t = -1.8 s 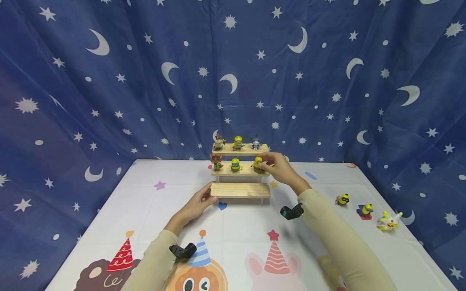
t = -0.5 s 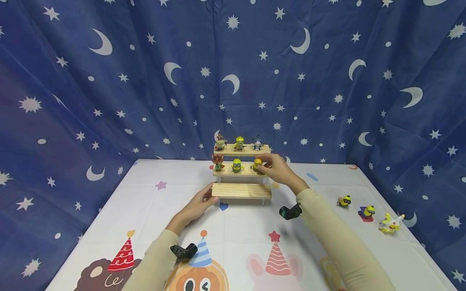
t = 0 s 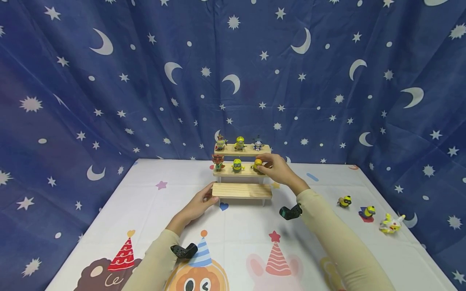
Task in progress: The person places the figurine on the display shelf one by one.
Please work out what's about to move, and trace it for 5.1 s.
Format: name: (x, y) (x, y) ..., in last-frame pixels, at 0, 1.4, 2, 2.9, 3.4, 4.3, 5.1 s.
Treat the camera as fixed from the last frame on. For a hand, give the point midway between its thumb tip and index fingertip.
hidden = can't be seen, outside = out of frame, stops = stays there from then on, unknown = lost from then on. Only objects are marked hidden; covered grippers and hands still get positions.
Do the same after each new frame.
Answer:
right hand: (254, 162) (262, 160) (278, 163) (318, 177) (336, 185) (345, 195) (346, 200)

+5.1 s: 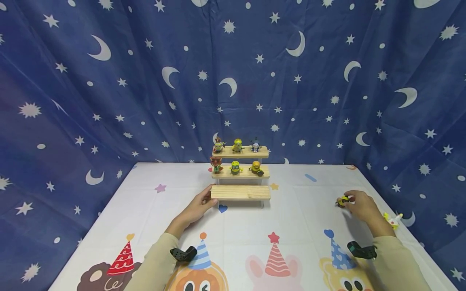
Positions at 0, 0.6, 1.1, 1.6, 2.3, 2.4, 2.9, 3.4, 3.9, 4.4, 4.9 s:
yellow minion figurine with black mask: (341, 201) (342, 200) (331, 195) (317, 190) (298, 186) (295, 186) (281, 190) (266, 191) (249, 192) (230, 189) (220, 189)
right hand: (344, 200) (344, 197) (331, 191) (318, 184) (298, 180) (295, 181) (281, 184) (265, 184) (247, 187) (227, 185) (218, 184)

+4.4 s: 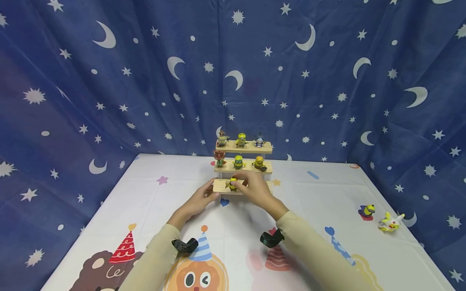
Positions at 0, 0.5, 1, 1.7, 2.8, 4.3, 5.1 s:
yellow minion figurine with black mask: (233, 184) (223, 183) (219, 182) stops
right hand: (230, 180) (221, 179) (217, 177) (217, 177) (219, 174) (248, 185) (282, 191)

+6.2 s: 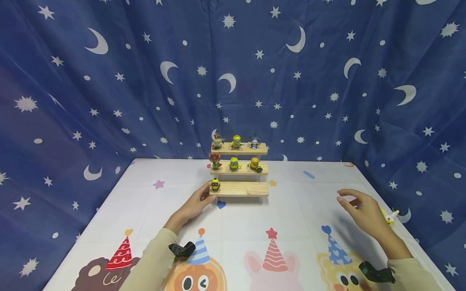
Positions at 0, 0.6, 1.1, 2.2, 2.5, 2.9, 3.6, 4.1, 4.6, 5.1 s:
white and yellow long-eared figurine: (390, 218) (390, 218) (390, 218) (385, 219) (385, 219) (385, 219) (385, 221) (378, 215) (356, 206) (321, 198)
right hand: (337, 194) (365, 198) (384, 201) (392, 210) (392, 212) (392, 212) (390, 218) (382, 215) (356, 205) (322, 197)

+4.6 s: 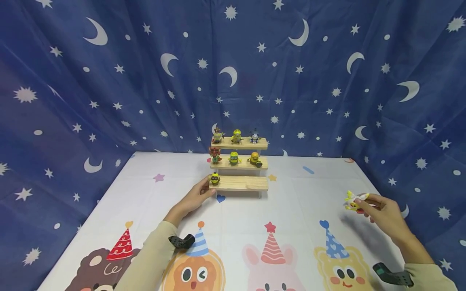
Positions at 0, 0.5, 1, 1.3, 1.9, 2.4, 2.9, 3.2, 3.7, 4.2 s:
white and yellow long-eared figurine: (355, 202) (321, 194) (298, 190) (288, 187) (271, 182) (258, 178) (246, 177) (241, 177) (236, 177) (235, 177)
right hand: (355, 201) (322, 193) (298, 189) (288, 185) (271, 180) (258, 177) (247, 175) (242, 173) (237, 173) (236, 174)

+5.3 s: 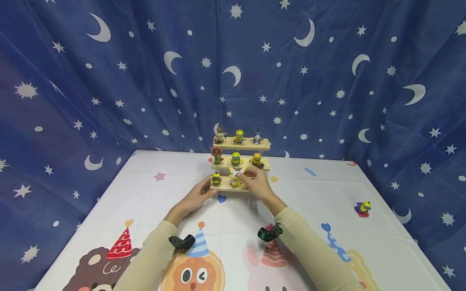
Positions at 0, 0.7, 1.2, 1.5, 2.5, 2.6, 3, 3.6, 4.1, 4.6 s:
right hand: (238, 175) (242, 173) (250, 176) (257, 177) (288, 183) (292, 182) (315, 179) (347, 184) (365, 191) (372, 197)

